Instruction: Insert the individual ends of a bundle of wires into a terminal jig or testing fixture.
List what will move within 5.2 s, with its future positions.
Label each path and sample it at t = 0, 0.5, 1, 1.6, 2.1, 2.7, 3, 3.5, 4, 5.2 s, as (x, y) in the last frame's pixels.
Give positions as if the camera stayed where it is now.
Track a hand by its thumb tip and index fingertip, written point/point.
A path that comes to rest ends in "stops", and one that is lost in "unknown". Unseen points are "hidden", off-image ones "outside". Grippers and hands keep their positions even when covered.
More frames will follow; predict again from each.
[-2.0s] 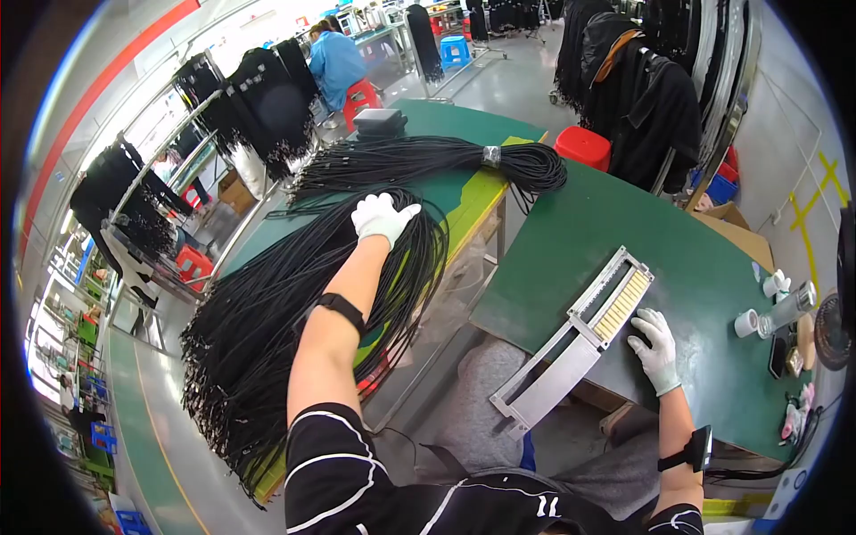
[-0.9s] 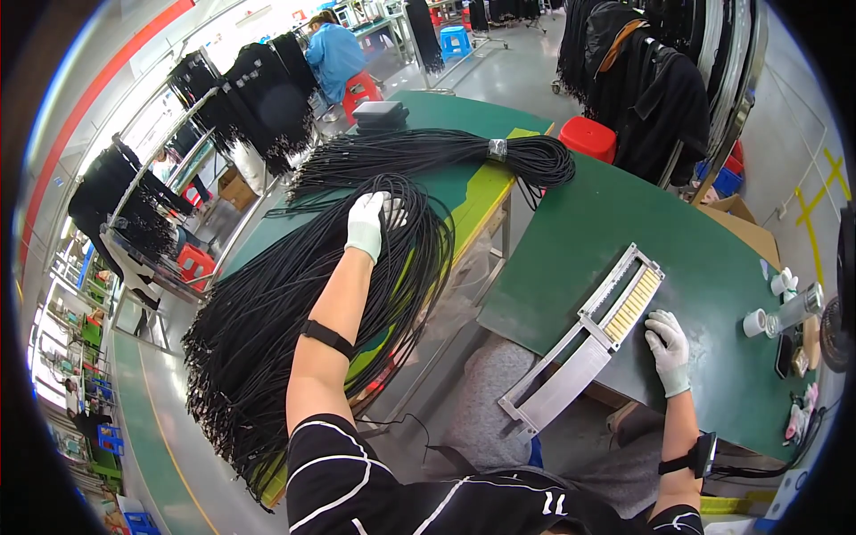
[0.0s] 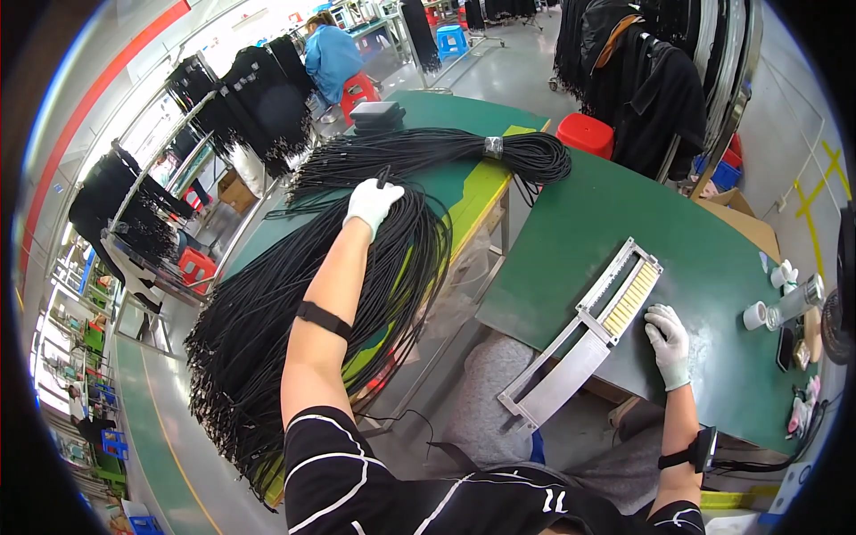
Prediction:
small bundle of looped black cables: (380, 181) (367, 180) (362, 242) (280, 199) (288, 119) (385, 190) (474, 273) (692, 371) (708, 351) (708, 351)
left hand: (398, 188)/(391, 190) (387, 192)/(379, 191) (393, 248)/(392, 250) (275, 243)/(243, 217) (177, 248)/(168, 235) (158, 239)/(150, 215) (183, 241)/(190, 208) (570, 297)/(585, 284) (586, 314)/(596, 267) (602, 323)/(595, 318)
right hand: (648, 329)/(649, 318) (648, 327)/(648, 317) (567, 286)/(540, 279) (225, 167)/(242, 204) outside (709, 165)/(690, 175) (707, 249)/(690, 259) (793, 382)/(790, 387) (688, 347)/(712, 310) (614, 333)/(621, 324)

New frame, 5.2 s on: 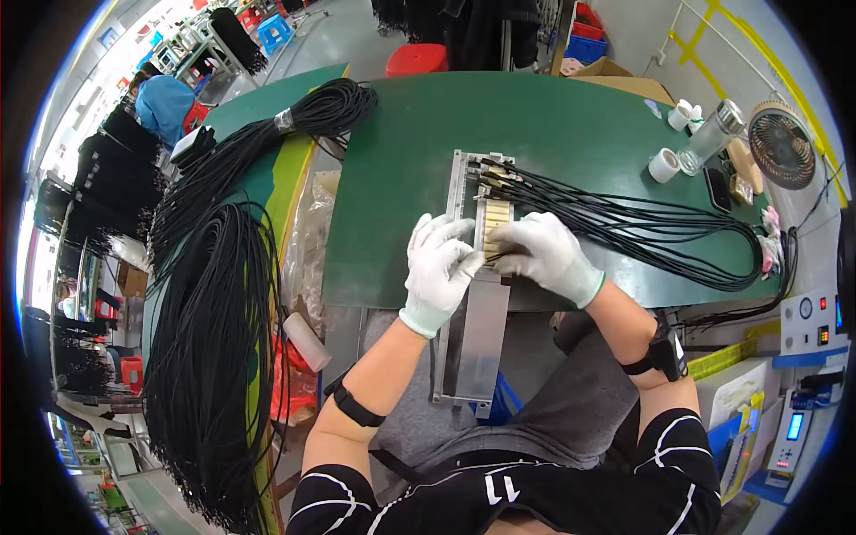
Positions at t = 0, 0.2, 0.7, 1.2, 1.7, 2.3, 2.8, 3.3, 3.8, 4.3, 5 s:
left hand: (477, 256)/(468, 255) (472, 263)/(460, 264) (436, 246)/(429, 253) (432, 244)/(436, 237) (497, 275)/(491, 252) (453, 248)/(446, 248) (436, 241)/(439, 235) (450, 244)/(451, 235) (483, 256)/(478, 243) (458, 246)/(449, 249) (441, 234)/(441, 230)
right hand: (498, 262)/(502, 248) (492, 275)/(495, 261) (515, 251)/(519, 244) (518, 260)/(524, 257) (520, 242)/(524, 234) (510, 254)/(514, 246) (519, 248)/(523, 245) (521, 255)/(524, 252) (522, 240)/(532, 228) (512, 248)/(516, 236) (509, 244)/(517, 243)

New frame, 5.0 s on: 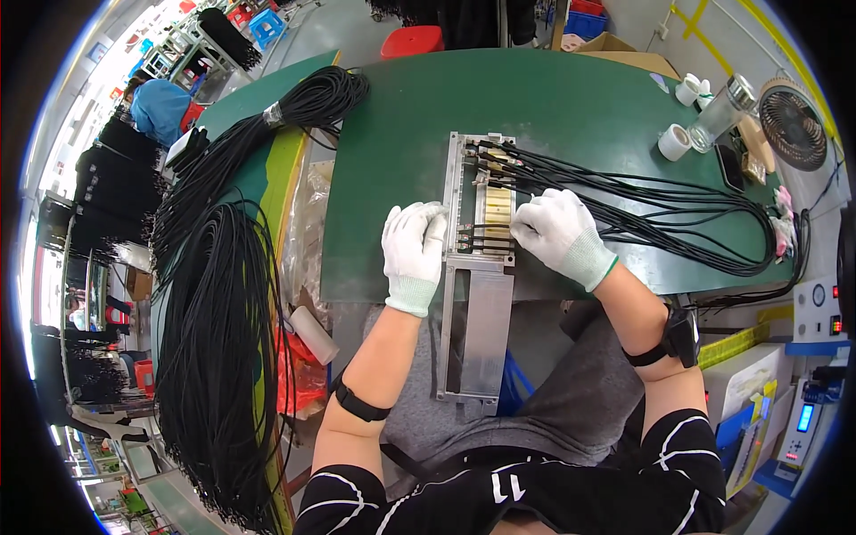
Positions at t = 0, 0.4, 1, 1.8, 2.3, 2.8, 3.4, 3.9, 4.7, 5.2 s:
left hand: (443, 221)/(443, 216) (478, 235)/(476, 218) (476, 224)/(464, 218) (442, 211)/(438, 209) (494, 238)/(495, 215) (466, 207)/(456, 208) (468, 212)/(457, 220) (440, 200)/(436, 202) (486, 234)/(488, 219) (458, 211)/(448, 215)
right hand: (515, 229)/(524, 227) (513, 236)/(520, 233) (515, 227)/(519, 215) (529, 217)/(533, 214) (524, 203)/(532, 195) (522, 204)/(528, 192) (487, 229)/(491, 217) (523, 206)/(527, 203) (529, 195)/(538, 188) (528, 212)/(537, 200)

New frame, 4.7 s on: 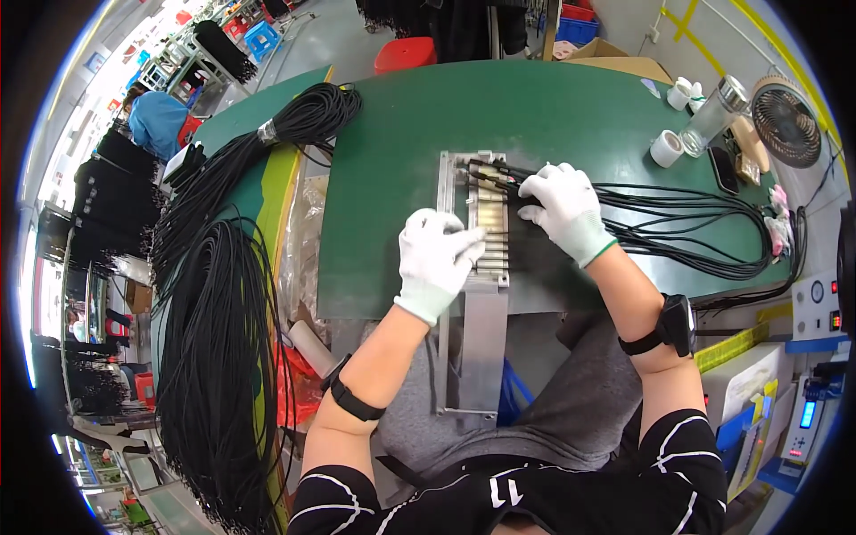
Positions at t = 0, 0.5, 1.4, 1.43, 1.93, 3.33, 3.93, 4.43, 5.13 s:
left hand: (478, 249)/(479, 234) (449, 228)/(440, 232) (468, 249)/(461, 255) (466, 248)/(460, 254) (442, 233)/(440, 229) (470, 239)/(467, 234) (446, 226)/(437, 221) (436, 221)/(440, 219) (477, 234)/(469, 219)
right hand: (519, 208)/(529, 201) (519, 226)/(528, 214) (491, 255)/(489, 244) (490, 255)/(488, 244) (521, 235)/(521, 230) (503, 238)/(505, 224) (507, 228)/(512, 221) (519, 222)/(521, 219) (520, 211)/(523, 200)

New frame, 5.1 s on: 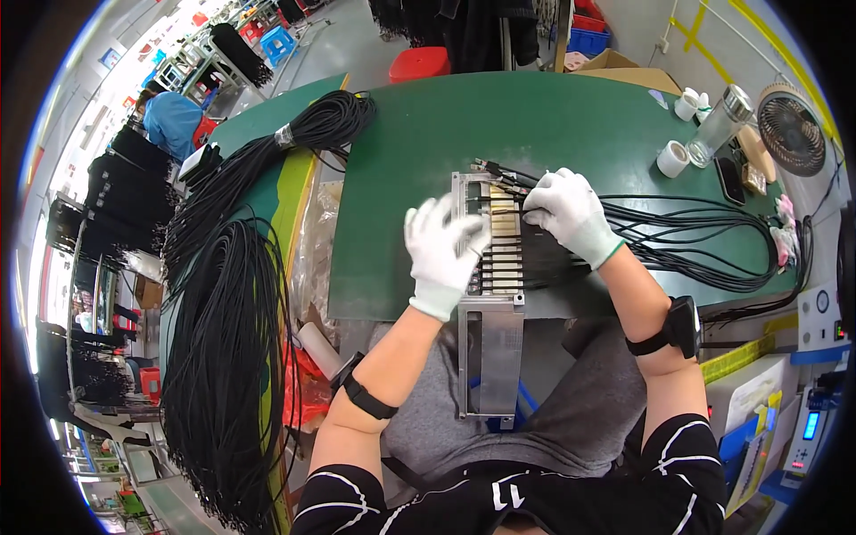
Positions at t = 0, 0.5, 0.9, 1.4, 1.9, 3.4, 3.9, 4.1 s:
left hand: (488, 239)/(481, 225) (455, 224)/(448, 229) (451, 219)/(447, 220) (496, 245)/(494, 223) (483, 228)/(477, 219) (487, 226)/(485, 209) (503, 237)/(494, 214) (500, 237)/(495, 217)

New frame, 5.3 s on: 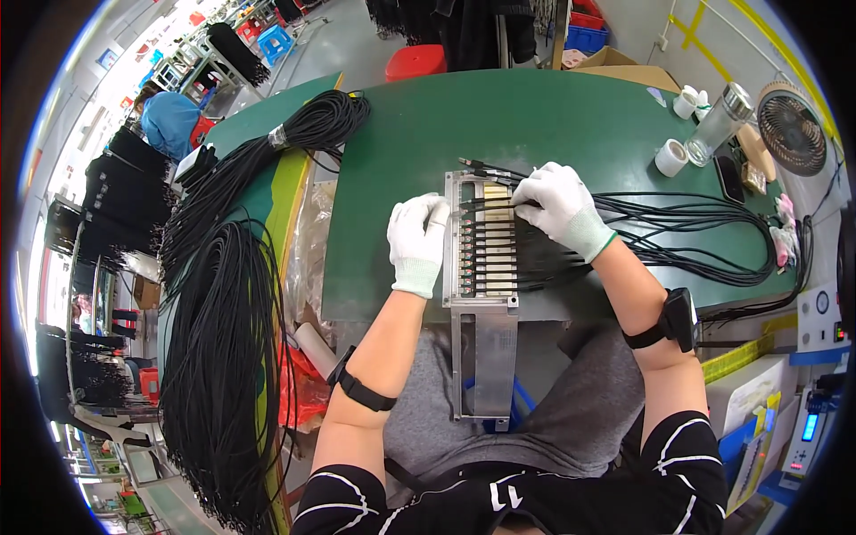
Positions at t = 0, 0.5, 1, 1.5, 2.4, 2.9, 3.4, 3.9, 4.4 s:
left hand: (443, 209)/(440, 205) (478, 220)/(474, 210) (471, 216)/(459, 206) (454, 206)/(450, 208) (441, 204)/(442, 197) (494, 225)/(488, 201) (455, 193)/(447, 200) (445, 192)/(439, 194) (443, 193)/(444, 190)
right hand: (521, 209)/(520, 203) (519, 211)/(520, 206) (520, 201)/(523, 194) (504, 209)/(506, 200) (525, 198)/(525, 194) (527, 189)/(532, 182) (525, 191)/(532, 182) (510, 203)/(514, 196) (518, 190)/(517, 183)

